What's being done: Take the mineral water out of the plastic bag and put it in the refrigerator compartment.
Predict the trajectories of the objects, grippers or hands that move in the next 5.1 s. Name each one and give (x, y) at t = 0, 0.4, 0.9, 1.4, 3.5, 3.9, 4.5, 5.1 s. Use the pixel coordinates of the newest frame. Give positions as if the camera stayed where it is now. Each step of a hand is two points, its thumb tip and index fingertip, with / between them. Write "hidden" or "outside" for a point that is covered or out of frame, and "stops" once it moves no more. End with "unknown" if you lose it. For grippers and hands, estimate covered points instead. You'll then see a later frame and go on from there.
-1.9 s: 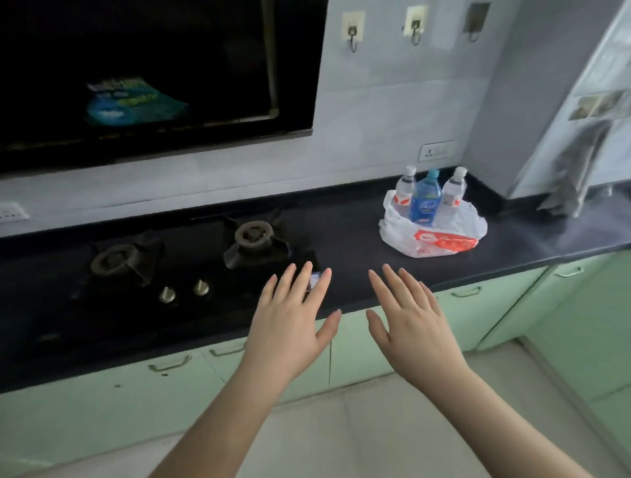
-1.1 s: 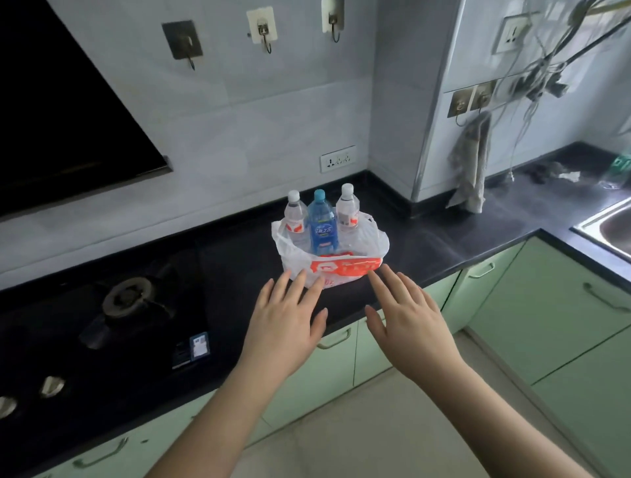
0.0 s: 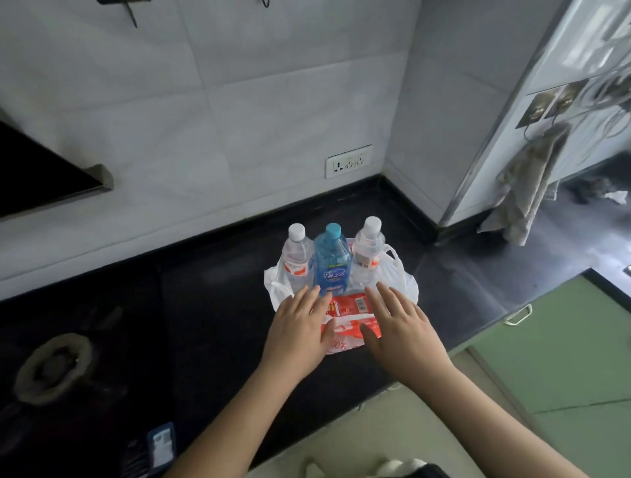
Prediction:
clear water bottle with red and white label: (298, 260) (298, 260) (298, 260) (299, 257) (301, 324) (343, 454) outside hidden
clear water bottle with red and white label: (367, 254) (367, 254) (367, 254) (367, 251) (462, 284) (479, 327) (517, 419) hidden
left hand: (335, 316)/(329, 286) (341, 309)/(336, 284) (315, 293)/(303, 291) (314, 272)/(303, 268) (290, 342)/(330, 318) unknown
right hand: (361, 330)/(369, 289) (360, 303)/(368, 276) (365, 278)/(369, 255) (352, 266)/(363, 253) (485, 268)/(411, 278) unknown

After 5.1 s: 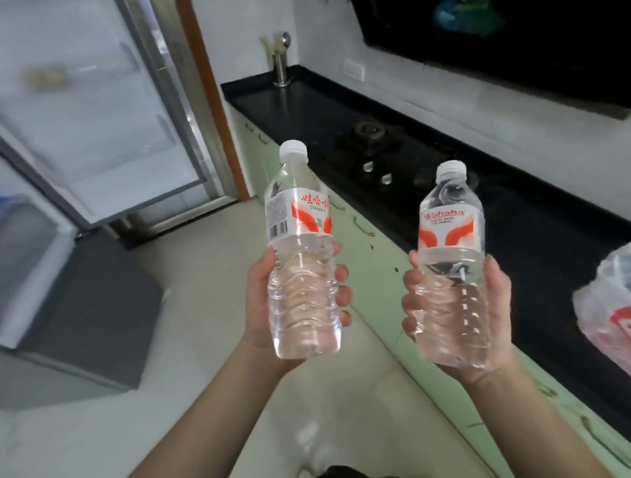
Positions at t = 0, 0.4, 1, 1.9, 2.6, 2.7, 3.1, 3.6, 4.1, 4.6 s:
clear water bottle with red and white label: (301, 252) (100, 289) (90, 200) outside outside outside outside outside outside outside
clear water bottle with red and white label: (452, 266) (261, 249) (204, 176) (25, 151) outside outside outside outside outside outside
left hand: (299, 249)/(353, 254) (109, 280)/(183, 268) (85, 210)/(143, 205) outside outside outside outside outside outside outside
right hand: (475, 255)/(408, 257) (278, 237)/(234, 256) (204, 174)/(173, 196) (32, 142)/(6, 168) outside outside outside outside outside outside

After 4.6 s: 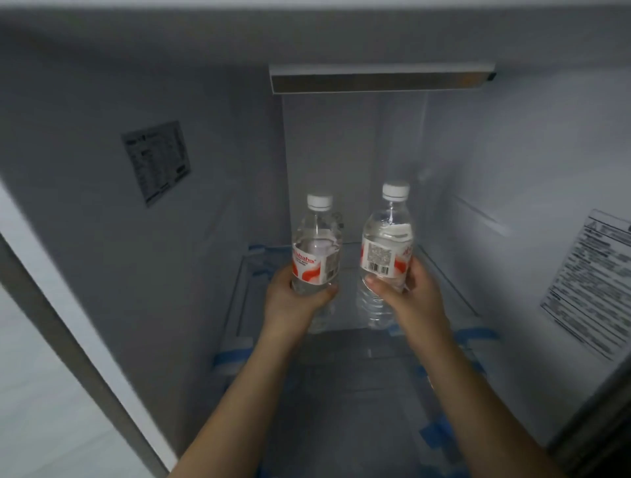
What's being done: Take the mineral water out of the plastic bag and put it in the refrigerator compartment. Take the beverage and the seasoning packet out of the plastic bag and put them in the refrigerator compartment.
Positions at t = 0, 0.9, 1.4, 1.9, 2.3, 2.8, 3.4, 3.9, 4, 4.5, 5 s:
clear water bottle with red and white label: (317, 258) (317, 222) (316, 225) (310, 233) (310, 233) (310, 233) (310, 233) (310, 233) (310, 233) hidden hidden
clear water bottle with red and white label: (386, 256) (363, 221) (366, 228) (365, 230) (365, 230) (365, 230) (365, 230) (365, 230) (365, 230) hidden hidden
left hand: (339, 286)/(320, 266) (334, 244)/(327, 229) (333, 248)/(319, 235) (322, 264)/(302, 254) (330, 315)/(314, 288) (334, 398)/(330, 346) outside unknown
right hand: (365, 281)/(380, 255) (350, 239)/(364, 221) (354, 245)/(367, 227) (356, 270)/(368, 252) (356, 295)/(375, 279) (371, 400)/(388, 363) outside unknown

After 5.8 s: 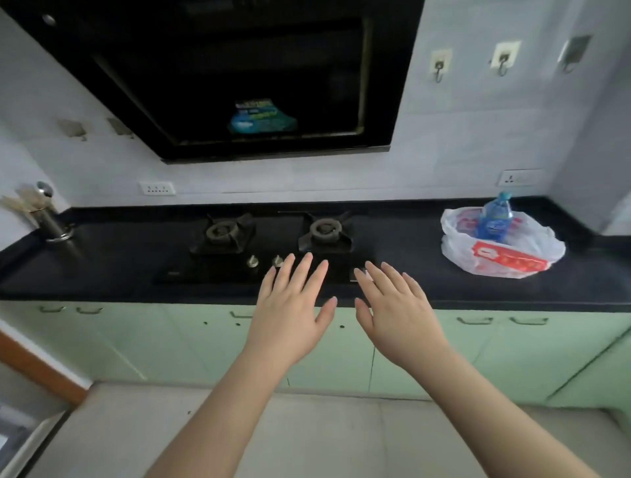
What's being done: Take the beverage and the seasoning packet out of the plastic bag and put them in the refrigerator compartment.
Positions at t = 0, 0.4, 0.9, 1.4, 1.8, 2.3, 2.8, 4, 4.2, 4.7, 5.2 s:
left hand: (333, 298)/(322, 263) (419, 283)/(405, 257) (462, 247)/(460, 221) (497, 236)/(493, 222) (532, 227)/(533, 207) (507, 231)/(503, 221) (492, 247)/(490, 236) (497, 241)/(492, 244) (495, 236)/(486, 231) (505, 230)/(486, 215) (504, 232)/(484, 216)
right hand: (360, 300)/(364, 280) (457, 284)/(459, 266) (500, 249)/(505, 236) (538, 248)/(544, 235) (563, 246)/(562, 242) (528, 234)/(526, 238) (510, 240)/(512, 242) (505, 252)/(502, 257) (502, 252)/(500, 253) (493, 265)/(496, 251) (500, 258)/(500, 249)

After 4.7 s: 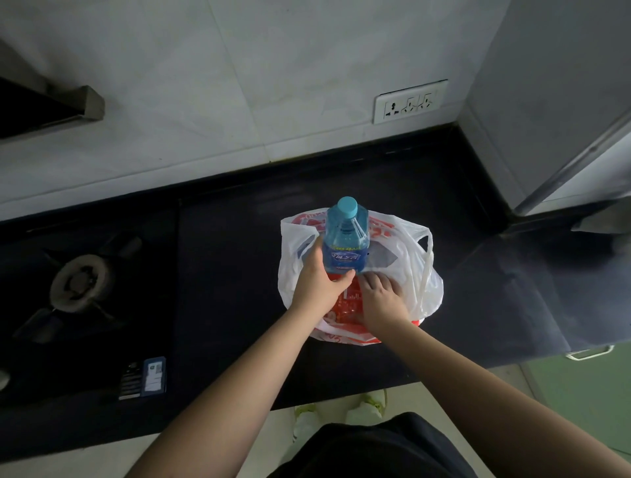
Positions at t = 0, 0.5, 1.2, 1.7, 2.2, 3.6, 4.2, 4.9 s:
blue beverage bottle: (346, 239) (346, 240) (345, 238) (344, 238) (343, 232) (121, 369) outside outside
red seasoning packet: (347, 303) (343, 299) (374, 286) (435, 263) (443, 267) (296, 343) outside outside
left hand: (355, 266)/(327, 231) (359, 261)/(332, 221) (352, 262)/(340, 230) (366, 263)/(327, 238) (375, 249)/(332, 228) (41, 432)/(137, 351) outside outside
right hand: (348, 309)/(358, 272) (358, 298)/(361, 274) (396, 290)/(393, 281) (443, 268)/(441, 262) (449, 269)/(445, 266) (325, 314)/(324, 292) (143, 429)/(151, 397) outside

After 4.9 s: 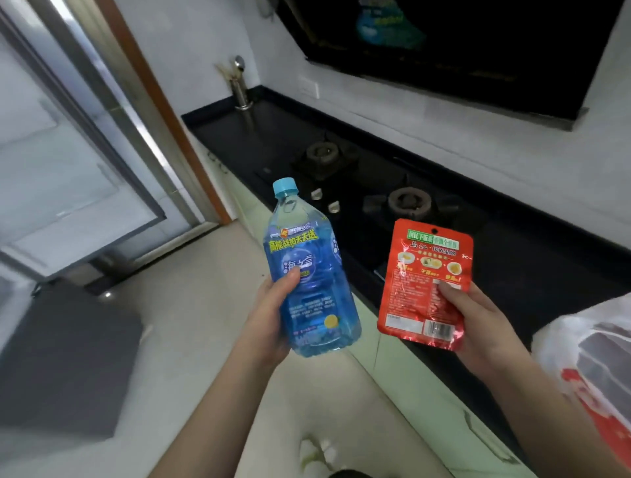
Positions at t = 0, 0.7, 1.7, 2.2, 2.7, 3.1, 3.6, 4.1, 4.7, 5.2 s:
blue beverage bottle: (309, 271) outside outside outside outside outside outside outside outside outside
red seasoning packet: (426, 284) (144, 356) outside outside outside outside outside outside outside outside
left hand: (310, 272)/(313, 264) outside outside outside outside outside outside outside outside outside
right hand: (441, 281)/(434, 272) (147, 350)/(148, 337) outside outside outside outside outside outside outside outside

